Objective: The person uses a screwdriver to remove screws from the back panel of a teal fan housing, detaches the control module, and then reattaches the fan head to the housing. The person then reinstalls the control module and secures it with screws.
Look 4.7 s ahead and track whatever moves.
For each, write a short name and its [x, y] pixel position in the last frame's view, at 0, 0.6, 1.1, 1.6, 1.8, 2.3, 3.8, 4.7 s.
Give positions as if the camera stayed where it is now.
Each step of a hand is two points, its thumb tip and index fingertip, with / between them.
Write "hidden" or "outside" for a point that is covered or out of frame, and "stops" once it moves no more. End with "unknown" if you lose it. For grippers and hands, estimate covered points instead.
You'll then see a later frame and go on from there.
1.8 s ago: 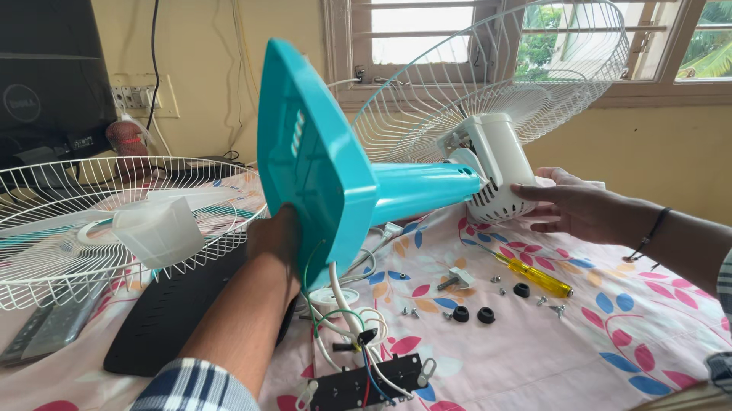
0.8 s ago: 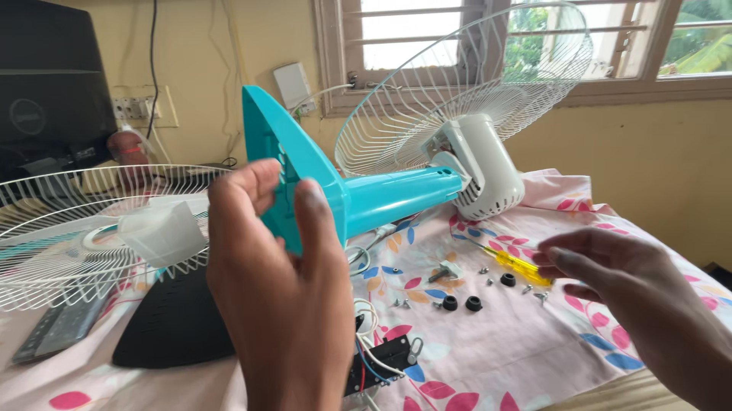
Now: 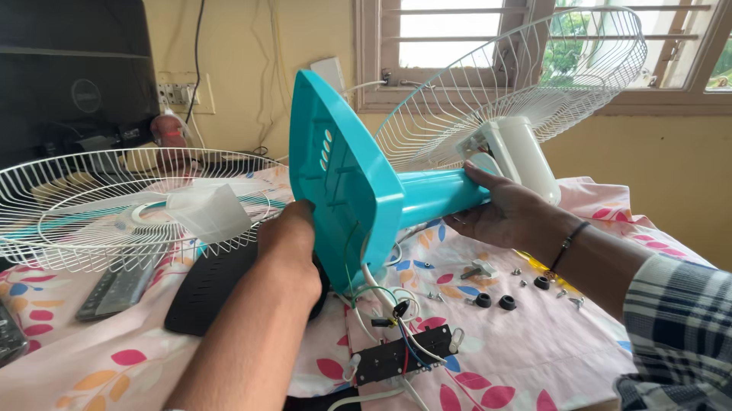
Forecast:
teal table fan body: [372, 196] [399, 190] [380, 188] [383, 184] [385, 179] [360, 184] [368, 188] [370, 192]
left hand: [310, 206]/[314, 214] [302, 151]/[343, 157] [320, 178]/[293, 188] [295, 162]/[309, 191] [297, 143]/[317, 175] [275, 128]/[305, 159] [283, 138]/[306, 168] [302, 159]/[323, 166]
right hand: [466, 163]/[452, 183] [518, 196]/[511, 206] [532, 189]/[549, 162] [511, 200]/[529, 160] [512, 209]/[539, 160] [493, 195]/[538, 137] [625, 140]/[556, 179] [580, 127]/[574, 167]

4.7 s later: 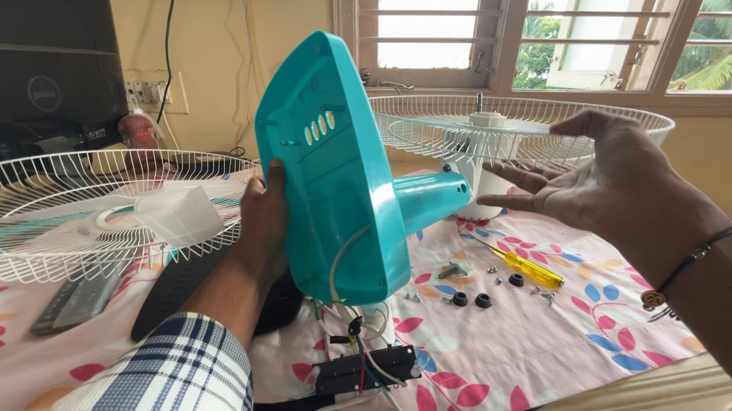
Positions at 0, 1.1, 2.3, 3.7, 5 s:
teal table fan body: [349, 194] [385, 164] [424, 172] [432, 181] [435, 178]
left hand: [278, 160]/[301, 167] [296, 153]/[327, 168] [348, 163]/[361, 181] [369, 182]/[372, 211] [328, 221]/[317, 209]
right hand: [558, 129]/[553, 168] [506, 137]/[475, 156] [483, 223]/[470, 198] [496, 235]/[481, 211] [560, 219]/[554, 217]

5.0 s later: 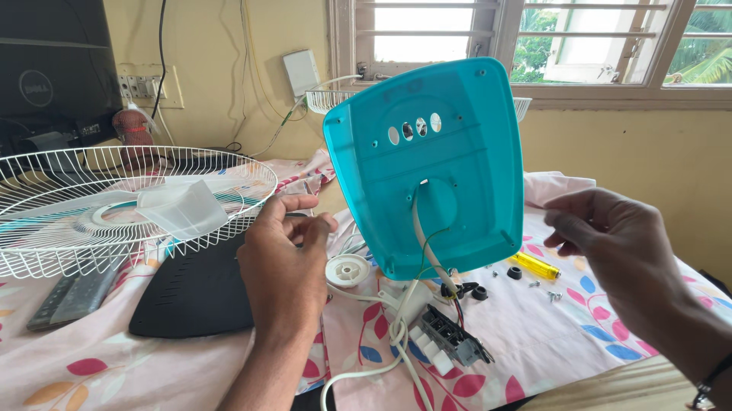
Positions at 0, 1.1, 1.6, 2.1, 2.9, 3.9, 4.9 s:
black push-button switch module: [448, 338] [453, 321] [444, 247] [452, 234] [442, 144] [448, 139] [491, 151]
left hand: [327, 217]/[316, 205] [426, 221]/[396, 202] [479, 294]/[397, 190] [481, 258]/[431, 223] [449, 130]/[441, 153] [468, 219]/[443, 222] [431, 164]/[380, 178]
right hand: [553, 215]/[548, 213] [467, 226]/[446, 244] [485, 169]/[475, 185] [489, 161]/[469, 175] [495, 163]/[477, 133] [493, 135]/[487, 130] [536, 149]/[526, 153]

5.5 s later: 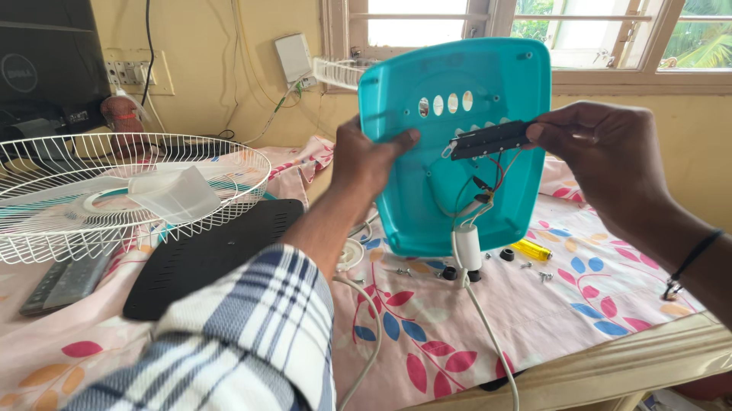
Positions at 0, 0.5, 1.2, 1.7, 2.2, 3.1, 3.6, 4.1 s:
teal table fan body: [455, 148] [462, 152] [440, 155] [432, 156] [436, 162] [433, 163] [443, 162] [451, 163]
black push-button switch module: [489, 139] [489, 149] [471, 145] [464, 141] [455, 143] [448, 126] [455, 122] [458, 121]
left hand: [418, 136]/[407, 120] [423, 134]/[407, 114] [399, 145]/[386, 129] [378, 143]/[356, 110] [367, 111]/[360, 87] [398, 117]/[371, 79] [427, 131]/[376, 72] [434, 131]/[387, 69]
right hand: [533, 136]/[530, 126] [533, 149]/[530, 142] [512, 144]/[508, 138] [507, 141]/[503, 133] [499, 135]/[495, 125] [489, 123]/[486, 117] [495, 118]/[495, 116] [497, 117]/[505, 118]

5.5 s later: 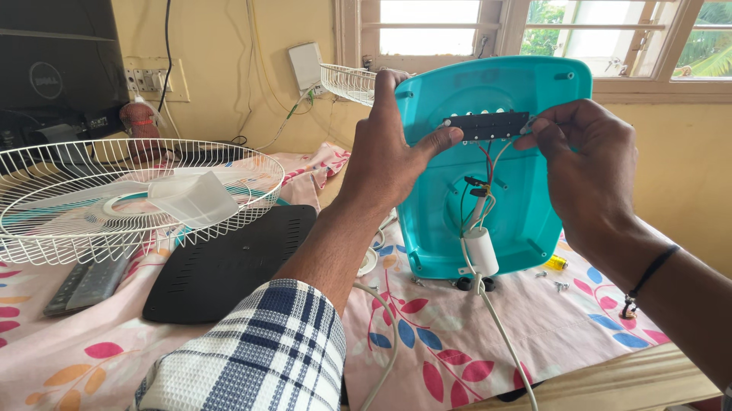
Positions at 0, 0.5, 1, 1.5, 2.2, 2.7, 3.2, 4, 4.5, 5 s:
teal table fan body: [486, 169] [488, 170] [490, 169] [491, 165] [472, 165] [472, 162] [460, 159] [467, 168] stops
black push-button switch module: [488, 126] [487, 125] [491, 124] [493, 121] [474, 122] [472, 121] [450, 117] [464, 128] stops
left hand: [466, 131]/[412, 84] [465, 137]/[413, 86] [469, 129]/[411, 81] [468, 126]/[412, 79] [448, 125]/[400, 77] [448, 126]/[401, 79] [431, 128]/[373, 94] [440, 134]/[385, 90] stops
right hand: [541, 125]/[534, 124] [539, 112]/[531, 122] [543, 108]/[535, 124] [553, 107]/[535, 116] [530, 137]/[524, 123] [600, 203]/[593, 194] [574, 228]/[569, 221] [581, 201]/[576, 194] [566, 236]/[564, 222] [566, 280]/[567, 275]

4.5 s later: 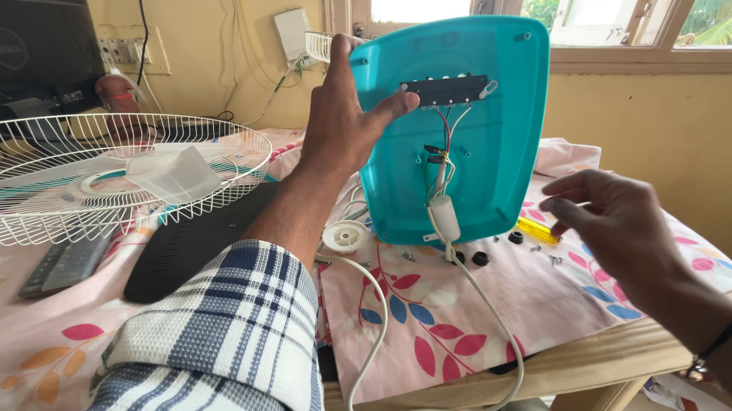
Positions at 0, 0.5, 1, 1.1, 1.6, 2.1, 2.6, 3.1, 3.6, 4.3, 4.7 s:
black push-button switch module: [446, 90] [448, 92] [444, 92] [445, 92] [443, 87] [470, 88] [466, 89] [454, 96] [461, 87] stops
small silver screw: [556, 259] [556, 259] [541, 212] [540, 173] [547, 50] [549, 40] [547, 52] [531, 58] [529, 65] [518, 71] [520, 70]
left hand: [424, 97]/[367, 47] [425, 101]/[367, 48] [420, 99]/[364, 47] [420, 99]/[364, 49] [417, 94]/[356, 45] [446, 92]/[398, 43] [437, 92]/[399, 35] [426, 100]/[381, 45] [431, 88]/[408, 9] [440, 88]/[407, 22] [453, 96]/[440, 3]
right hand: [552, 207]/[550, 193] [551, 252]/[552, 247] [548, 200]/[544, 208] [551, 176]/[546, 174] [533, 69]/[527, 59] [532, 70]/[530, 55] [534, 81]/[532, 67] [521, 82]/[519, 72] [523, 89]/[522, 74] stops

